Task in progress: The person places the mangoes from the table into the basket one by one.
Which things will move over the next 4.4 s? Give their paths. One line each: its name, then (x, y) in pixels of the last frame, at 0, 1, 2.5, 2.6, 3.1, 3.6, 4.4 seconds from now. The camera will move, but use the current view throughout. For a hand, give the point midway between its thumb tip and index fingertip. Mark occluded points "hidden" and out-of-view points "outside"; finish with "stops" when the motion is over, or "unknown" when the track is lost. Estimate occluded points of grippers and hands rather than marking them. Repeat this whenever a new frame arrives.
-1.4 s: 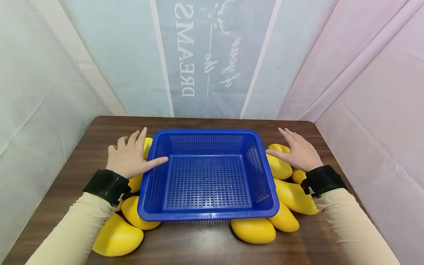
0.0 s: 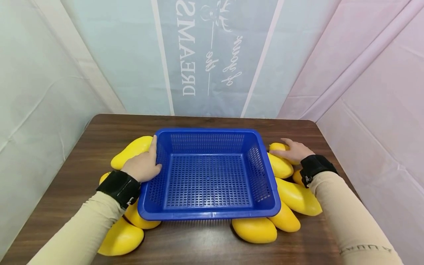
small orange-yellow mango: (283, 150) (284, 149) (282, 130) (280, 129) (272, 127) (262, 128) (244, 136)
right hand: (282, 146) (284, 147) (278, 127) (276, 126) (267, 126) (257, 127) (237, 135)

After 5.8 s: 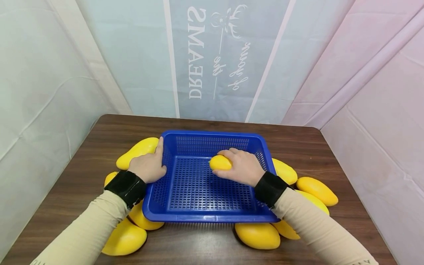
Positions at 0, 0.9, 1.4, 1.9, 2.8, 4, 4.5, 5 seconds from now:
small orange-yellow mango: (225, 163) (217, 165) (212, 162) (208, 157) (194, 150) (189, 156) stops
right hand: (219, 164) (211, 167) (205, 164) (201, 159) (187, 151) (182, 160) stops

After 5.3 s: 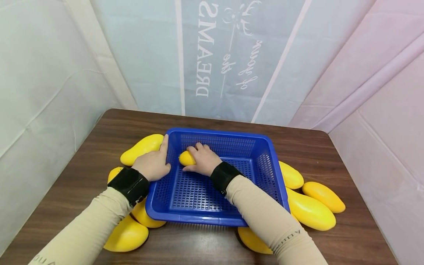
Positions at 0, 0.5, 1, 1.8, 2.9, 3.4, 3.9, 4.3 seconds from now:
right hand: (187, 161) (187, 162) (188, 162) (189, 156) (204, 152) (218, 151) (229, 151) (238, 152)

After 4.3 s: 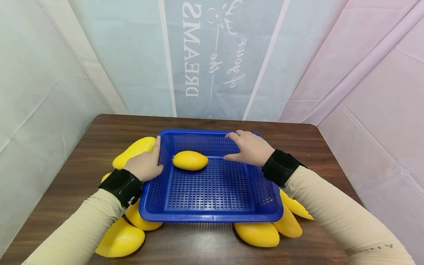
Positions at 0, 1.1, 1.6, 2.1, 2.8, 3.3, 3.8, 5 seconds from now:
right hand: (229, 149) (253, 145) (266, 142) (275, 145) (273, 152) (272, 156) (270, 158) (268, 160)

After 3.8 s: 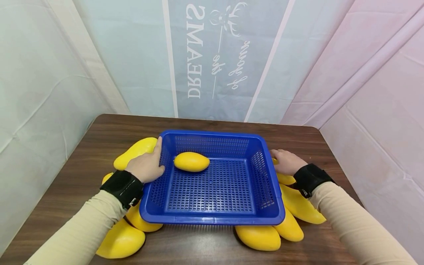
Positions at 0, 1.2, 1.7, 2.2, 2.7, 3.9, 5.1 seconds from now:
long yellow mango: (283, 172) (282, 173) (282, 173) (282, 170) (283, 166) (284, 154) (274, 144)
right hand: (272, 161) (270, 162) (270, 163) (270, 160) (271, 158) (280, 147) (271, 137)

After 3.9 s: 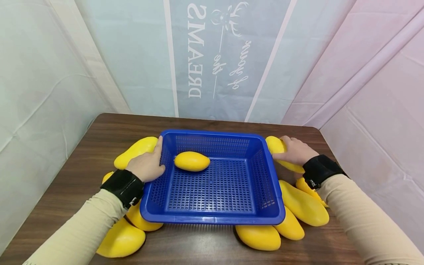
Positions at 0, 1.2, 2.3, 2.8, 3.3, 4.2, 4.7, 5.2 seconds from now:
long yellow mango: (285, 155) (275, 145) (254, 146) (243, 148) (234, 153) (228, 161) (227, 163) (226, 164)
right hand: (281, 148) (271, 137) (248, 139) (238, 141) (228, 148) (223, 156) (222, 159) (222, 161)

